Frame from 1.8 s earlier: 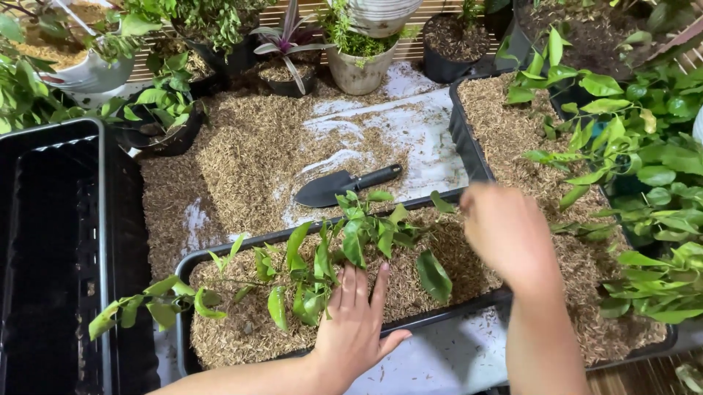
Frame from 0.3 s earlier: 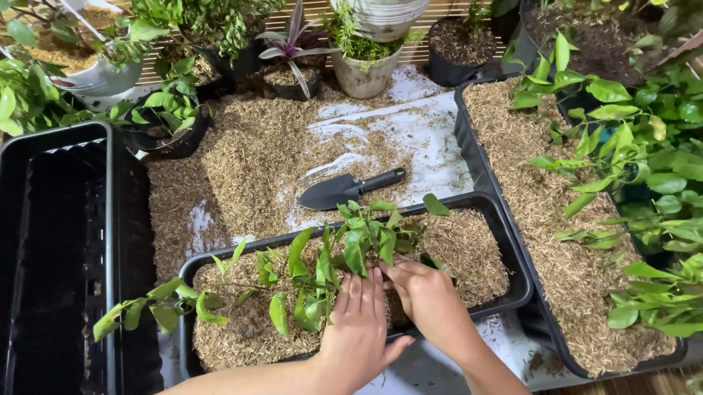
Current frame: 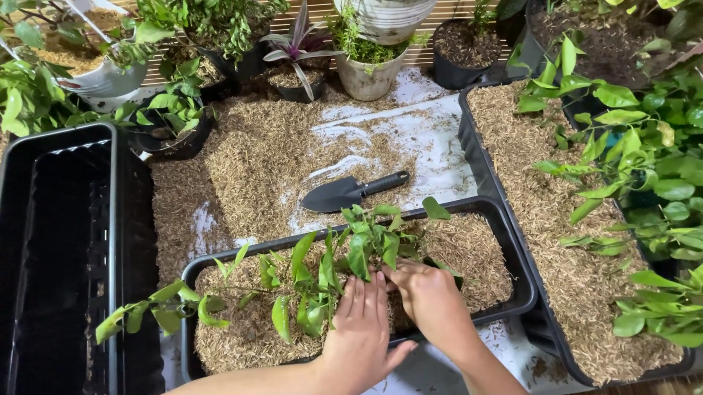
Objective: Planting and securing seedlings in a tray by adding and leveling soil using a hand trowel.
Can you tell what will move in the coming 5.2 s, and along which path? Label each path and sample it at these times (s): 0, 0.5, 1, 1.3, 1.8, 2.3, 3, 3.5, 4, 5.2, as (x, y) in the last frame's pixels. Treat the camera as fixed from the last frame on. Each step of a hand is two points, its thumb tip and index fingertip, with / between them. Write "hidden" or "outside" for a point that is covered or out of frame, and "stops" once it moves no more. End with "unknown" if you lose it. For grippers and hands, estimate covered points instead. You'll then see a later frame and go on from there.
left hand: (422, 346)/(381, 284) (419, 345)/(381, 282) (420, 349)/(382, 279) (415, 352)/(378, 284) (413, 353)/(379, 286) (414, 350)/(378, 286) (413, 350)/(384, 281) (414, 352)/(380, 284) (416, 349)/(383, 284) (493, 332)/(466, 275)
right hand: (405, 285)/(389, 278) (404, 279)/(389, 281) (405, 282)/(395, 269) (398, 290)/(388, 261) (405, 286)/(384, 271) (382, 283)/(402, 263) (399, 282)/(395, 265) (404, 279)/(384, 268) (397, 277)/(385, 270) (481, 267)/(450, 241)

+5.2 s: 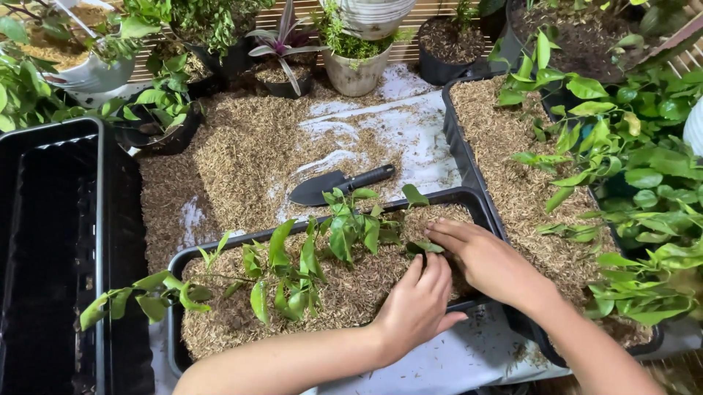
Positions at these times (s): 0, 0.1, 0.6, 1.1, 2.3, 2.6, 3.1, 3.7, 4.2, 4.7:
left hand: (468, 318)/(443, 264) (469, 318)/(449, 262) (475, 319)/(445, 260) (486, 302)/(468, 243) (461, 282)/(407, 256) (463, 281)/(406, 254) (464, 289)/(423, 257) (463, 291)/(413, 275) (469, 294)/(432, 262) (470, 294)/(420, 261)
right hand: (457, 256)/(428, 231) (457, 255)/(432, 233) (466, 253)/(445, 244) (446, 251)/(430, 237) (470, 256)/(440, 244) (456, 269)/(439, 245) (456, 274)/(449, 258) (451, 261)/(436, 246) (457, 257)/(456, 254) (467, 274)/(445, 256)

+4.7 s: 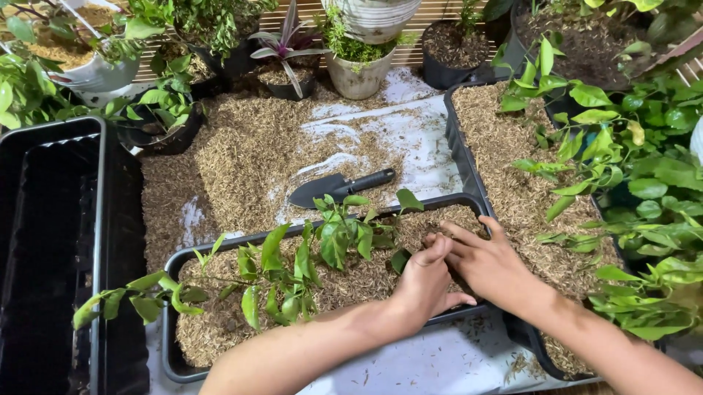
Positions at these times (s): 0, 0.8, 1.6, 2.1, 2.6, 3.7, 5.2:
leafy seedling with root ball: hidden hidden hidden hidden hidden (168, 99) (145, 92)
left hand: (468, 301)/(419, 265) (471, 299)/(415, 278) (453, 295)/(427, 255) (358, 359)/(372, 326) (190, 345)/(215, 351) (145, 118)/(148, 98) (124, 69)/(127, 64)
right hand: (466, 281)/(444, 262) (462, 267)/(443, 264) (453, 270)/(450, 260) (458, 273)/(447, 269) (457, 272)/(445, 267) (462, 271)/(440, 257) (455, 276)/(437, 256)

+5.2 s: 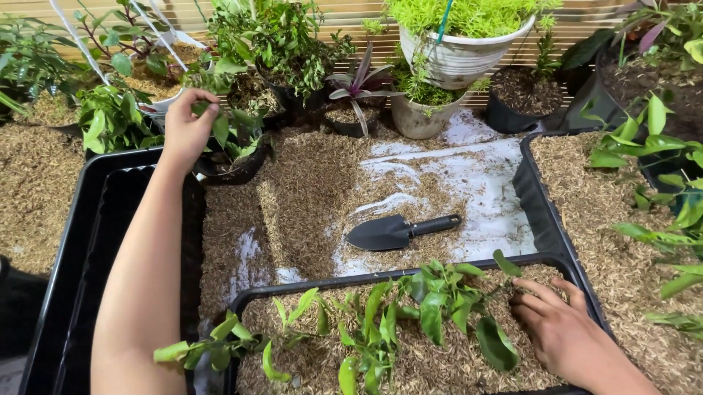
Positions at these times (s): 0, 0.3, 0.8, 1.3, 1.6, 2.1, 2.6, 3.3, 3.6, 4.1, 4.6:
leafy seedling with root ball: (228, 127) (234, 133) (224, 131) (217, 126) (236, 134) (236, 134) (236, 134) (244, 135) (297, 157) (465, 217) (504, 241)
left hand: (214, 105)/(217, 101) (227, 129)/(229, 122) (193, 118)/(210, 118) (194, 103)/(198, 97) (204, 126)/(197, 115) (171, 132)/(167, 145) (207, 145)/(190, 141) (225, 130)/(237, 129) (268, 136)/(287, 143) (467, 218)/(486, 217) (550, 248)/(556, 242)
right hand: (538, 344)/(514, 317) (537, 345)/(513, 315) (539, 345)/(514, 319) (539, 339)/(514, 321) (538, 345)/(514, 320) (535, 346)/(512, 317) (536, 347)/(513, 315) (538, 342)/(516, 320) (537, 337)/(513, 316) (531, 279)/(526, 274) (512, 253)/(517, 250)

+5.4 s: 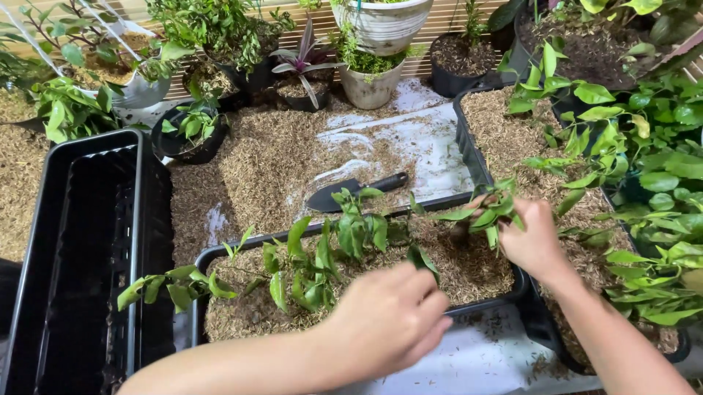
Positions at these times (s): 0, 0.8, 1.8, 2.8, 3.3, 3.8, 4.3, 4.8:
black hand trowel: (356, 193) (356, 193) (355, 193) (295, 209) (317, 174) (324, 163) (297, 161) (327, 151)
leafy seedling with root ball: (485, 213) (474, 226) (483, 241) (463, 250) (480, 248) (478, 249) (447, 249) (474, 245)
left hand: (450, 321)/(425, 312) (477, 296)/(454, 247) (482, 285)/(453, 240) (480, 290)/(458, 269) (480, 291)/(456, 246) (479, 293)/(462, 261) (463, 279)/(462, 265) (478, 284)/(447, 282)
right hand: (488, 226)/(470, 203) (485, 244)/(479, 248) (399, 188)/(380, 175) (296, 211)/(303, 206) (329, 169)/(337, 163) (332, 169)/(330, 161) (292, 166)/(297, 159) (333, 159)/(336, 154)

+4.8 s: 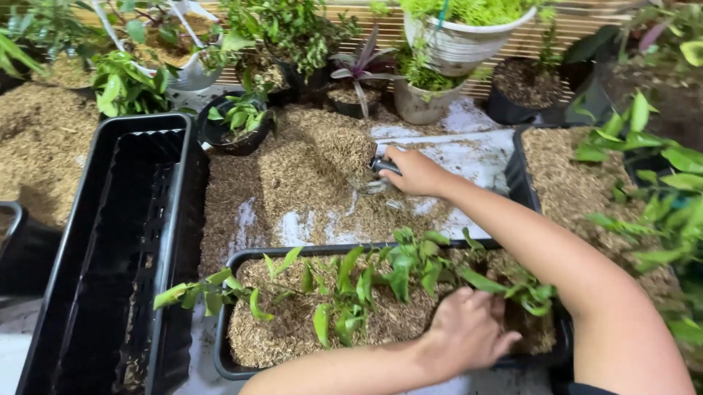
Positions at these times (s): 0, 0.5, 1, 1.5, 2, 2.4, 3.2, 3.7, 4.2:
black hand trowel: (371, 161) (462, 216) (541, 274) (552, 261) (560, 262) (557, 271) (538, 276) (578, 326) (554, 320)
leafy seedling with root ball: (516, 290) (525, 290) (530, 299) (536, 300) (536, 304) (538, 299) (535, 293) (538, 298) (524, 282)
left hand: (522, 338)/(484, 325) (525, 336)/(497, 292) (524, 340)/(504, 294) (524, 341)/(501, 297) (520, 335)/(483, 320) (520, 337)/(488, 315) (520, 335)/(485, 316) (516, 336)/(495, 296) (514, 340)/(497, 287)
right hand: (382, 175)/(385, 170) (478, 230)/(479, 219) (570, 299)/(561, 283) (631, 311)/(582, 287) (605, 268)/(583, 256) (618, 294)/(589, 271) (601, 302)/(565, 277) (592, 381)/(602, 361) (545, 379)/(561, 347)

